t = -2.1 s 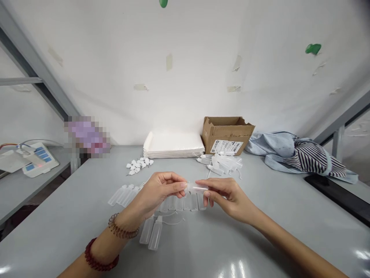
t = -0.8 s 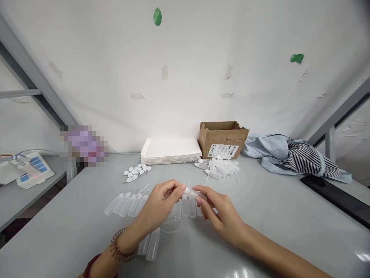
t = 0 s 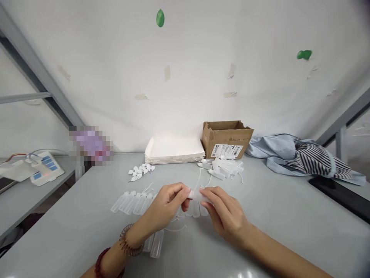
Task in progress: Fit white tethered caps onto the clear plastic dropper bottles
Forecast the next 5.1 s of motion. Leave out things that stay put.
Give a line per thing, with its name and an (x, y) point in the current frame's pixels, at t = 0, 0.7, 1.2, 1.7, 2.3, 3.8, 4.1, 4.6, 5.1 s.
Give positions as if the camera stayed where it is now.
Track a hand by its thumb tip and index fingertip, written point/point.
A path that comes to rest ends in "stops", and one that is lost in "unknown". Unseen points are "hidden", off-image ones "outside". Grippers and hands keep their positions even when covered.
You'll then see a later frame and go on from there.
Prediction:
clear plastic dropper bottle: (199, 196) (199, 193) (199, 196) (199, 198) (199, 200) (221, 163) (221, 164) (223, 162) hidden
white bottle cap: hidden hidden hidden hidden hidden (141, 174) (142, 175) (142, 175) (149, 178)
left hand: (191, 187)/(189, 206) (189, 186)/(188, 207) (193, 196)/(193, 202) (194, 196)/(185, 215) (195, 194)/(184, 217) (142, 177)/(137, 182) (145, 177)/(137, 183) (146, 177)/(139, 184) (154, 179)/(149, 183)
right hand: (207, 203)/(200, 192) (205, 198)/(197, 191) (202, 186)/(203, 203) (202, 198)/(195, 200) (201, 207)/(194, 200) (224, 159)/(227, 151) (223, 162)/(230, 150) (227, 160)/(228, 158) (165, 249)/(172, 222)

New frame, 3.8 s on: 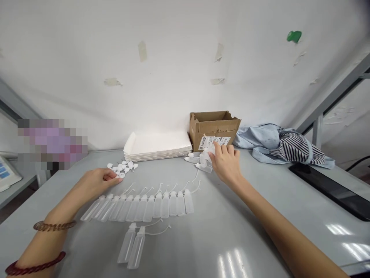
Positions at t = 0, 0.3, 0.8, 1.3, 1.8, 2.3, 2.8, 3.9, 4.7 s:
clear plastic dropper bottle: (136, 249) (136, 249) (136, 249) (136, 249) (141, 257) (179, 215) (185, 205) (177, 209) (187, 221)
white bottle cap: (120, 175) (120, 176) (120, 176) (127, 180) (135, 191) (153, 218) (166, 208) (174, 203) (172, 217)
left hand: (121, 178)/(115, 184) (123, 178)/(115, 186) (124, 179)/(116, 187) (132, 181)/(126, 186) (138, 194)/(134, 197) (157, 225)/(156, 220) (171, 214)/(167, 213) (173, 221)/(173, 181) (172, 215)/(173, 229)
right hand: (211, 152)/(214, 144) (210, 155)/(216, 142) (214, 153)/(215, 151) (143, 261)/(153, 228) outside/(132, 261) (172, 223)/(170, 214) (178, 205)/(176, 202) (181, 201)/(176, 206) (181, 230)/(175, 216)

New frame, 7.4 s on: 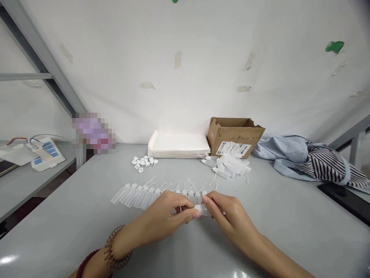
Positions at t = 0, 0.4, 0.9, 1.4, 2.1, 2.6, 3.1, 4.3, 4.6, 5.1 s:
clear plastic dropper bottle: (207, 210) (207, 219) (208, 217) (218, 197) (254, 159) (250, 162) (248, 161) (244, 164) (243, 163) (238, 163)
white bottle cap: (198, 209) (200, 219) (200, 217) (208, 192) (249, 153) (245, 159) hidden hidden hidden hidden
white bottle cap: hidden hidden hidden hidden (141, 171) (143, 174) (147, 173) (152, 169) (155, 172) (153, 168)
left hand: (198, 213)/(191, 227) (200, 220)/(186, 235) (202, 220)/(197, 229) (141, 169)/(142, 164) (145, 172)/(145, 174) (144, 173)/(145, 174) (149, 174)/(149, 174) (157, 169)/(155, 176) (159, 170)/(155, 178) (157, 165)/(153, 173)
right hand: (205, 199)/(212, 217) (203, 205)/(216, 219) (202, 201)/(213, 218) (206, 195)/(210, 197) (246, 157)/(248, 155) (245, 159)/(246, 156) (246, 160)/(245, 157) (245, 163)/(245, 163) (244, 162)/(246, 163) (242, 164)/(244, 164)

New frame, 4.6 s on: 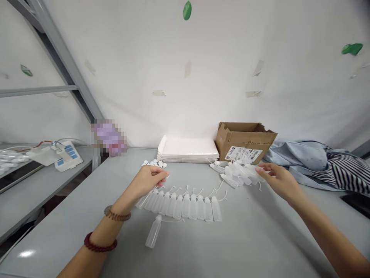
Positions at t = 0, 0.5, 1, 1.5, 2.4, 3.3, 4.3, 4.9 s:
clear plastic dropper bottle: (154, 232) (154, 232) (154, 232) (157, 248) (169, 251) (225, 210) (241, 213) (237, 208)
white bottle cap: (166, 175) (164, 172) (159, 168) (159, 169) (174, 184) (205, 204) (234, 203) (230, 202)
left hand: (169, 174)/(166, 181) (168, 169)/(164, 176) (162, 164)/(159, 171) (162, 164)/(160, 171) (176, 178)/(174, 186) (205, 199)/(206, 207) (233, 203)/(230, 208) (230, 203)/(233, 200)
right hand: (256, 169)/(257, 169) (253, 170)/(255, 170) (202, 208)/(197, 208) (159, 270)/(159, 267) outside/(156, 252) (220, 202)/(222, 207) (242, 206)/(240, 197) (234, 194)/(231, 197)

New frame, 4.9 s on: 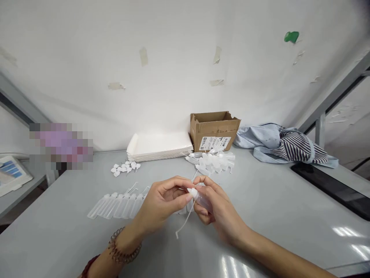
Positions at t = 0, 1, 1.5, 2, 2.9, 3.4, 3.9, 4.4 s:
clear plastic dropper bottle: (202, 196) (188, 203) (194, 208) (193, 209) (197, 205) (196, 203) (195, 199) (195, 197)
white bottle cap: (193, 192) (184, 198) (186, 203) (185, 203) (188, 199) (188, 197) stops
left hand: (192, 194)/(195, 189) (187, 198)/(185, 177) (191, 200)/(184, 218) (190, 203)/(183, 220) (191, 201)/(187, 213) (190, 196)/(186, 211) (189, 198)/(192, 199) (190, 195)/(188, 208)
right hand: (197, 184)/(196, 187) (185, 191)/(190, 205) (185, 205)/(186, 199) (185, 208)/(184, 205) (188, 204)/(184, 201) (186, 203)/(183, 198) (180, 208)/(184, 189) (181, 212)/(187, 193)

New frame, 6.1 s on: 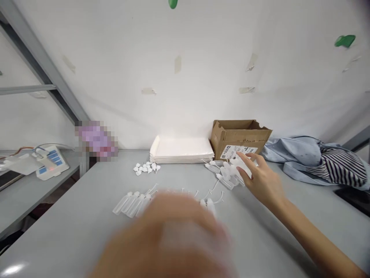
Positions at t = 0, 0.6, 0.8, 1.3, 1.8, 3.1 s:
white bottle cap: hidden hidden (159, 172) (156, 164) (158, 165) (201, 202)
right hand: (240, 167)/(237, 155) (216, 205)/(208, 199) (210, 212)/(205, 200) (210, 224)/(204, 204) (217, 216)/(206, 204) (212, 215)/(201, 204)

